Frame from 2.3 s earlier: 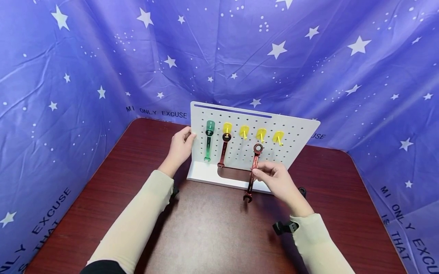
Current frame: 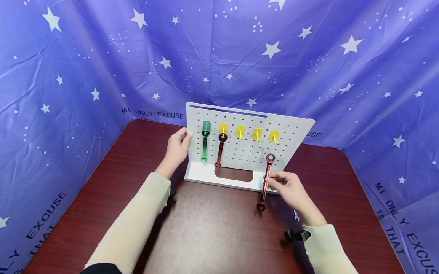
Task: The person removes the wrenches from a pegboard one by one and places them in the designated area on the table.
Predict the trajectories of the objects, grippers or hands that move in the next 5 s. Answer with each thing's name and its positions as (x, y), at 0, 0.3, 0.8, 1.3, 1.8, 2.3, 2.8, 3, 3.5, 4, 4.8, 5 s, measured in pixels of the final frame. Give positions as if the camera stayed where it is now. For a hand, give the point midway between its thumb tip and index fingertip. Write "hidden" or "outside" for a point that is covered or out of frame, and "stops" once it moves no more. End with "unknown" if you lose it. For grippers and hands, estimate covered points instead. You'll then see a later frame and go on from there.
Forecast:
red combination wrench: (266, 182) (267, 183) (271, 185) (276, 187) (279, 190) (283, 192) (287, 194) (289, 195) (293, 196) (297, 199) (303, 204) (304, 207)
right hand: (269, 180) (270, 181) (274, 183) (279, 184) (283, 186) (287, 189) (291, 191) (293, 191) (297, 192) (301, 195) (307, 201) (308, 202)

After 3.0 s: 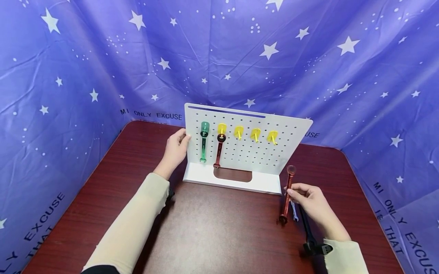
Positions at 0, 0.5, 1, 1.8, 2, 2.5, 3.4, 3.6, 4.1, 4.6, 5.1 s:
red combination wrench: (287, 195) (292, 197) (296, 199) (302, 205) (303, 208) (306, 209) (313, 212) stops
right hand: (292, 191) (296, 192) (299, 195) (306, 201) (307, 202) (309, 205) (316, 208) (317, 209) (318, 211) stops

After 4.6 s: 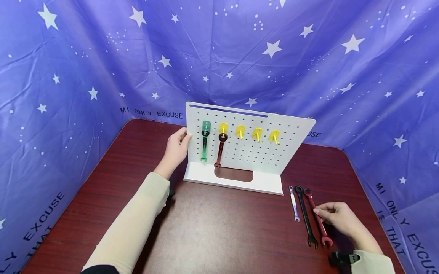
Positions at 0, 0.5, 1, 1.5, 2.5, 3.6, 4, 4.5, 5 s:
right hand: (319, 213) (320, 214) (319, 208) (312, 200) (290, 189) (256, 175) (244, 166) (224, 153) (223, 156)

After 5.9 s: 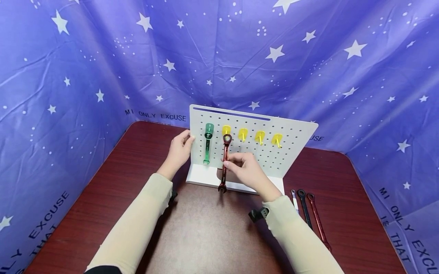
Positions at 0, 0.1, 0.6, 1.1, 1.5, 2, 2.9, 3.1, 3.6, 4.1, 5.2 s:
red combination wrench: (225, 162) (225, 163) (228, 164) (234, 170) (239, 172) (242, 175) (254, 183) (256, 184) (266, 187) (274, 190) (294, 197)
right hand: (225, 164) (226, 164) (229, 165) (235, 171) (241, 173) (243, 175) (256, 182) (259, 183) (268, 186) (277, 190) (298, 196)

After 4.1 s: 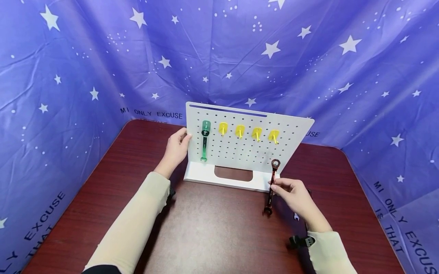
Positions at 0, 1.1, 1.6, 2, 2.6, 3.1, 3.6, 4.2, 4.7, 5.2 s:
red combination wrench: (272, 186) (291, 193) (304, 196) (311, 201) (321, 208) (325, 214) (326, 217) stops
right hand: (275, 186) (295, 191) (307, 195) (315, 200) (324, 207) (329, 211) (329, 213) (329, 215) (328, 209) (316, 199)

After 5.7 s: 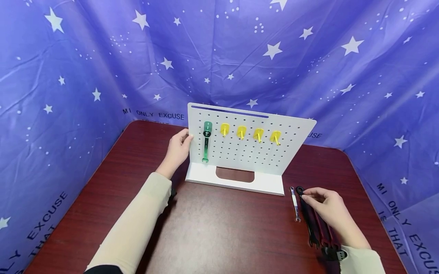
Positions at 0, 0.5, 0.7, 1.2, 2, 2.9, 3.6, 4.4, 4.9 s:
right hand: (307, 196) (299, 192) (296, 191) (287, 188) (276, 184) (254, 175) (237, 166) (222, 157) (214, 151)

